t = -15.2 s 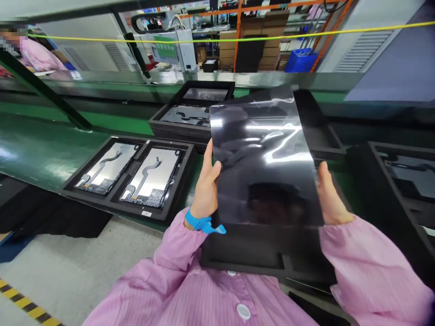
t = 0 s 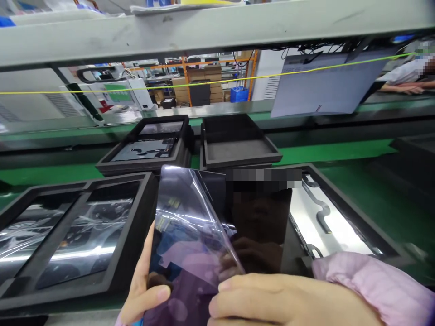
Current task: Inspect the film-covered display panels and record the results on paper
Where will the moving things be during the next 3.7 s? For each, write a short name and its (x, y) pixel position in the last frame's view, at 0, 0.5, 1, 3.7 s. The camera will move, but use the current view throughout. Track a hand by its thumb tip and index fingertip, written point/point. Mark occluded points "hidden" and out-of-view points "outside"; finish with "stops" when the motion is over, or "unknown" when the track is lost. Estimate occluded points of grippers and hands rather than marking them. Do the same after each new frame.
film-covered display panel: hidden (215, 236) (228, 223) hidden
film-covered display panel: (325, 222) (325, 222) (325, 222) (310, 216)

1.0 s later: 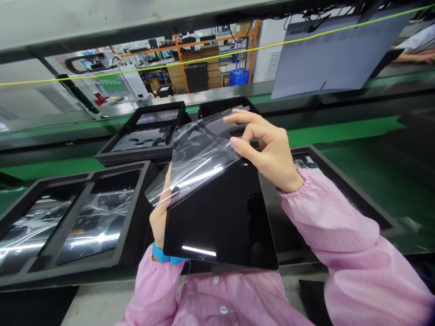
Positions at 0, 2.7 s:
film-covered display panel: (307, 163) (306, 196)
right hand: (230, 139)/(248, 154) (264, 164)/(267, 165)

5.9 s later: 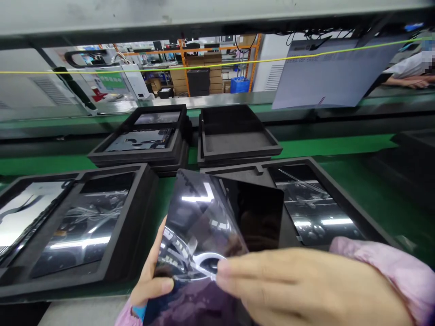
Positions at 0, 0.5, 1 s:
film-covered display panel: (221, 249) (226, 230) (232, 219)
left hand: (175, 271)/(172, 219) (185, 207)/(178, 187) (191, 203)/(189, 181)
right hand: outside/(244, 303) (247, 158)/(257, 174) (249, 154)/(257, 169)

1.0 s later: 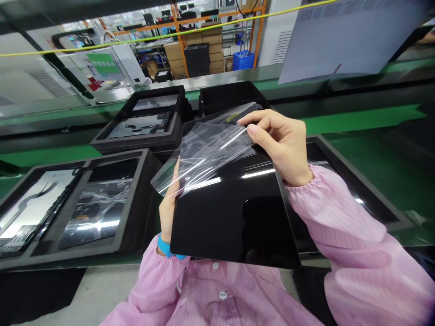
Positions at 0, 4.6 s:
film-covered display panel: (231, 195) (95, 199)
film-covered display panel: (333, 177) (218, 218)
left hand: (191, 182)/(187, 160) (182, 230)/(168, 188)
right hand: (248, 127)/(257, 143) (257, 306)/(236, 280)

